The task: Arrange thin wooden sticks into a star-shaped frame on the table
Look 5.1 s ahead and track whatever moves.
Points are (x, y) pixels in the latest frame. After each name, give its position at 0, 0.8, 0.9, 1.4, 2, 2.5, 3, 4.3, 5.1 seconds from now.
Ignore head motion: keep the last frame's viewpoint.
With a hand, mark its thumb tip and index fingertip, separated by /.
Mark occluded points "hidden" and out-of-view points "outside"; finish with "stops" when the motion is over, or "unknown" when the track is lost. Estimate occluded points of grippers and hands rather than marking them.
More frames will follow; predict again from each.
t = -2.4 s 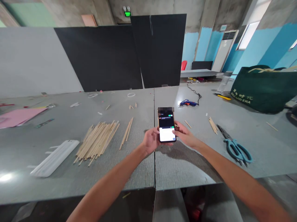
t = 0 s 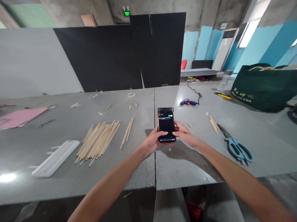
left hand: (167, 131)/(169, 126) (159, 126)/(169, 125) (160, 126)/(169, 125) (163, 128)/(174, 128) (165, 130)/(176, 131) (161, 130)/(168, 124) (161, 131)/(168, 124) (162, 132)/(166, 123) (157, 128)/(162, 122)
right hand: (172, 134)/(167, 122) (170, 142)/(165, 119) (170, 142)/(165, 119) (174, 127)/(170, 119) (176, 123)/(173, 119) (171, 142)/(166, 119) (171, 137)/(166, 122) (175, 131)/(168, 122) (168, 143)/(161, 140)

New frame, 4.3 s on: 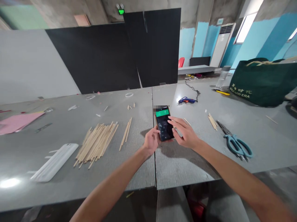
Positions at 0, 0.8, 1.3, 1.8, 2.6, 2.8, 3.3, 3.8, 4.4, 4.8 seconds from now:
black smartphone: (164, 124) (160, 122) (165, 124) (167, 127) (168, 126) (169, 126) stops
left hand: (161, 131)/(165, 123) (156, 128)/(160, 121) (161, 131)/(165, 121) (164, 134)/(167, 123) (164, 139)/(169, 124) (165, 142)/(172, 127) (168, 144)/(175, 129) (169, 146)/(176, 131) (167, 146)/(175, 130) (166, 143)/(173, 129)
right hand: (174, 130)/(166, 121) (167, 142)/(160, 139) (175, 121)/(171, 116) (174, 122)/(168, 125) (169, 128)/(167, 121) (173, 122)/(168, 123) (175, 119)/(170, 120) (176, 120)/(172, 120) (174, 122)/(172, 119) (174, 123)/(170, 117)

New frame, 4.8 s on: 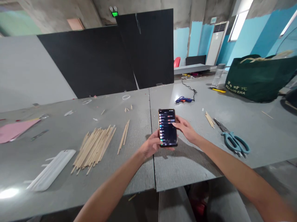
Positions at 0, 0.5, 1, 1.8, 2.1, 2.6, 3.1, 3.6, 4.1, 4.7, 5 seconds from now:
black smartphone: (168, 128) (161, 124) (164, 126) (161, 124) (161, 124) (161, 125) (162, 124) stops
left hand: (164, 144)/(171, 130) (158, 138)/(163, 123) (161, 140)/(167, 127) (159, 137)/(162, 125) (159, 137)/(162, 124) (161, 137)/(163, 126) (164, 140)/(165, 126) (163, 139)/(165, 127) (163, 139)/(166, 127) (163, 137)/(166, 126) (161, 137)/(165, 126)
right hand: (171, 124)/(167, 118) (167, 139)/(161, 119) (170, 129)/(166, 125) (168, 139)/(160, 120) (167, 138)/(161, 119) (169, 137)/(162, 120) (170, 137)/(162, 120) (168, 138)/(163, 121) (166, 136)/(164, 123) (166, 134)/(165, 125) (166, 136)/(164, 124)

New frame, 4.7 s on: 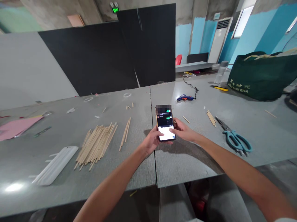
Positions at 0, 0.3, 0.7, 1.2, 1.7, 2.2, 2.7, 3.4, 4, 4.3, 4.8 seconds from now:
black smartphone: (166, 124) (165, 123) (166, 124) (166, 123) (166, 124) (166, 124) (166, 123) (166, 124) (169, 126) (172, 129) (174, 130)
left hand: (165, 135)/(167, 124) (162, 134)/(167, 124) (162, 133)/(168, 122) (161, 132)/(167, 122) (161, 133)/(167, 123) (160, 130)/(166, 122) (160, 130)/(166, 122) (168, 136)/(169, 125) (168, 139)/(170, 128) (168, 142)/(173, 132) (168, 145)/(175, 132)
right hand: (167, 131)/(166, 123) (168, 134)/(165, 122) (167, 134)/(165, 121) (169, 129)/(165, 122) (170, 126)/(167, 124) (167, 131)/(165, 123) (170, 121)/(165, 124) (171, 123)/(166, 123) (169, 125)/(168, 121) (172, 120)/(171, 118) (171, 121)/(173, 114)

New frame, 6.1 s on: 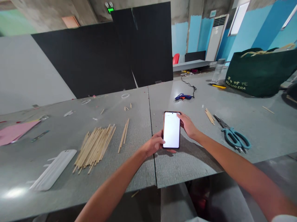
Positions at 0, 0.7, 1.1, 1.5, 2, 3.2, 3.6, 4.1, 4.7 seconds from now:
left hand: (165, 144)/(173, 132) (165, 143)/(173, 132) (167, 149)/(176, 132) (163, 141)/(173, 129) (163, 141)/(171, 129) (174, 143)/(170, 131) (173, 142)/(171, 132) (175, 148)/(172, 131) (175, 143)/(172, 130)
right hand: (175, 114)/(174, 117) (175, 115)/(172, 116) (169, 120)/(173, 112) (176, 115)/(170, 112) (175, 116)/(169, 115) (174, 117)/(168, 117) stops

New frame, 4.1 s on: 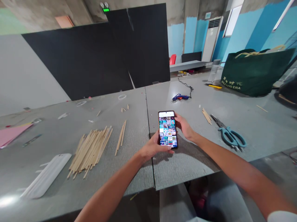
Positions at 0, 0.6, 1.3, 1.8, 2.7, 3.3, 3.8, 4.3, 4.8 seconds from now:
black smartphone: (168, 130) (168, 130) (167, 130) (167, 130) (163, 125) (162, 126) (161, 126) (155, 130) (158, 130)
left hand: (173, 148)/(170, 131) (172, 144)/(170, 131) (171, 144)/(170, 132) (170, 142)/(170, 132) (166, 140)/(165, 124) (162, 139)/(164, 124) (159, 138)/(163, 125) (153, 142)/(158, 131) (155, 143)/(159, 132)
right hand: (172, 118)/(166, 117) (172, 119)/(166, 118) (171, 119)/(166, 118) (174, 112)/(168, 121) (168, 122)/(161, 120) (168, 125)/(160, 121) (168, 127)/(160, 120) (162, 136)/(155, 124) (160, 139)/(158, 127)

